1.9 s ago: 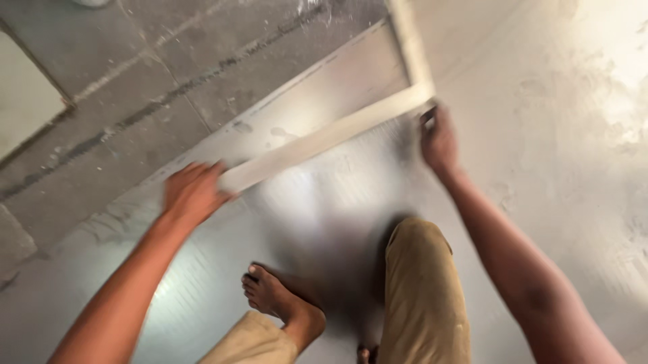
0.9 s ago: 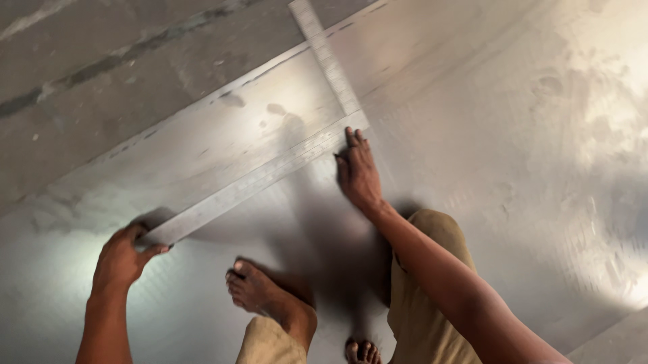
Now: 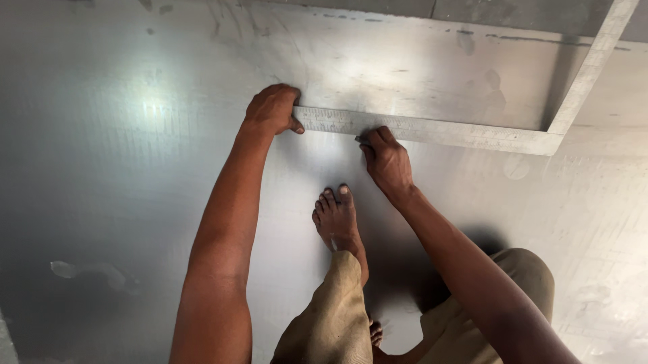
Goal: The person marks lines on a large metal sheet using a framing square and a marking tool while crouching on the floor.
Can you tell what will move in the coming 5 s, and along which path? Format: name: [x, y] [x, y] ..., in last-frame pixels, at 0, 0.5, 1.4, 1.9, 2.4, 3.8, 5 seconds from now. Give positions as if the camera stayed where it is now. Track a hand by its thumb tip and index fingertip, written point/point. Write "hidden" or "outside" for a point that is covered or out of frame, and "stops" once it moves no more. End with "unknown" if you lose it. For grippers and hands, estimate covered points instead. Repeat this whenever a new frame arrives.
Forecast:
right hand: [363, 146]/[366, 140] [368, 144]/[367, 142] [363, 145]/[365, 139] [361, 167]/[368, 159] [356, 144]/[359, 139] [361, 178]/[363, 173] [360, 152]/[361, 146]

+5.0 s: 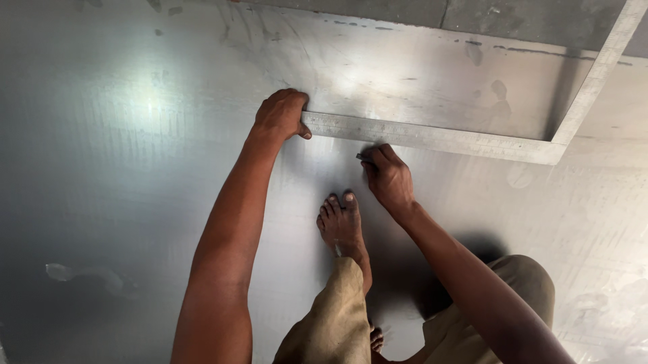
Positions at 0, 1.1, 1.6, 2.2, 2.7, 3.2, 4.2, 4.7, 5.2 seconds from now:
small dark marking tool: [363, 158] [357, 145] [356, 145] [354, 145] [353, 145] [351, 143] [350, 144] [354, 150] [354, 148]
right hand: [364, 161]/[365, 155] [356, 151]/[360, 145] [356, 151]/[360, 147] [355, 152]/[358, 147] [354, 151]/[356, 147] [355, 149]/[356, 147] [353, 149]/[355, 147] [355, 157]/[358, 153] [354, 153]/[357, 147]

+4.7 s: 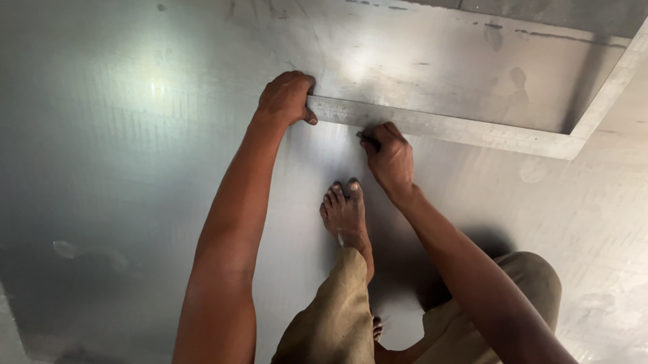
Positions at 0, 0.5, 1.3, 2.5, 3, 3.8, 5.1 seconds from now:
small dark marking tool: [364, 136] [364, 134] [365, 167] [364, 134] [378, 154] [353, 130] [355, 131]
right hand: [365, 144]/[368, 139] [364, 140]/[367, 134] [365, 171]/[367, 165] [364, 137]/[366, 134] [378, 161]/[377, 155] [354, 137]/[357, 131] [355, 135]/[357, 131]

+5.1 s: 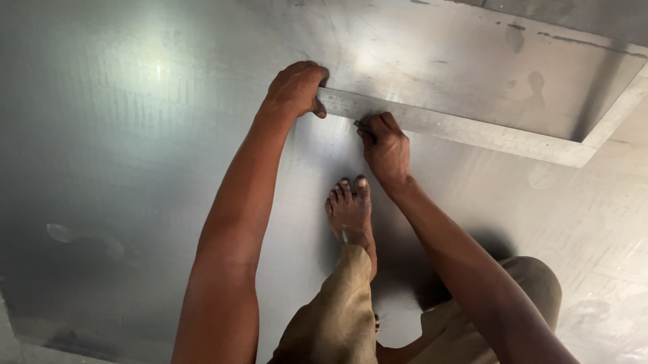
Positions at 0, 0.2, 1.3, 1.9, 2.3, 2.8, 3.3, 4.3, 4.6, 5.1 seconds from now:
steel L-shaped framing square: [454, 127] [453, 127] [237, 89] [253, 91] [252, 86] [248, 85] [279, 90] [272, 87] [243, 83] [246, 88]
small dark marking tool: [361, 125] [359, 124] [313, 135] [308, 131] [311, 130] [314, 130] hidden hidden hidden [305, 114]
left hand: [321, 118]/[317, 92] [319, 118]/[316, 93] [73, 79]/[48, 51] [114, 69]/[104, 42] [111, 63]/[103, 30] [115, 68]/[106, 39] [135, 65]/[125, 26] [139, 69]/[130, 45] [121, 65]/[114, 29] [108, 74]/[94, 43]
right hand: [361, 130]/[364, 126] [363, 131]/[361, 128] [320, 140]/[326, 134] [311, 136]/[316, 134] [314, 136]/[318, 130] [317, 135]/[318, 134] [286, 132]/[286, 126] [208, 87]/[209, 83] [320, 107]/[352, 93] [307, 119]/[329, 104]

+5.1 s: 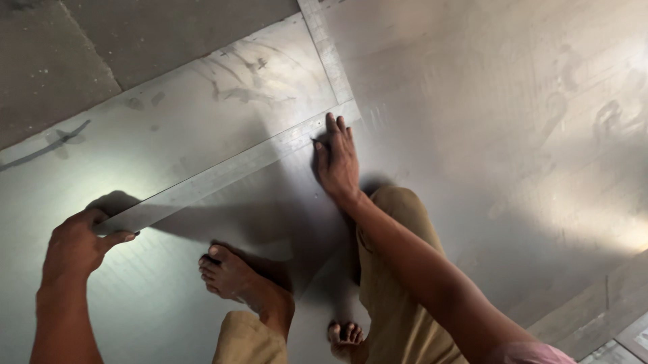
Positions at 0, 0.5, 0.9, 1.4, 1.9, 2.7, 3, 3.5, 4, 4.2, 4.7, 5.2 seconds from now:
steel L-shaped framing square: [251, 160] [267, 149] [259, 152] stops
small dark marking tool: [316, 141] [255, 195] [191, 205] [201, 202] [205, 200] [204, 201] [203, 201] [200, 203] [197, 205] [196, 204] [201, 199] [198, 205]
left hand: [134, 238]/[103, 225] [141, 230]/[116, 210] [149, 224]/[125, 207] [152, 222]/[127, 204] [153, 223]/[128, 206] stops
right hand: [320, 143]/[328, 119] [259, 200]/[251, 192] [195, 208]/[190, 202] [206, 205]/[200, 201] [209, 204]/[204, 199] [244, 221]/[242, 215] [207, 205]/[202, 200] [250, 228]/[250, 220] [200, 208]/[195, 203] [200, 206]/[198, 203] [207, 201]/[206, 198] [201, 209]/[196, 202]

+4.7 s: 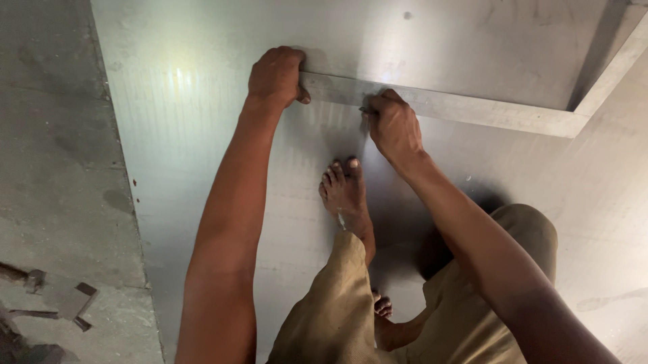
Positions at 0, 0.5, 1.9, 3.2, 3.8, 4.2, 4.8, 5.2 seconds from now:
right hand: [369, 116]/[370, 113] [368, 119]/[371, 110] [371, 127]/[374, 116] [360, 116]/[363, 108] [360, 113]/[361, 110] [372, 125]/[374, 114] [352, 115]/[354, 107] [352, 127]/[352, 120]

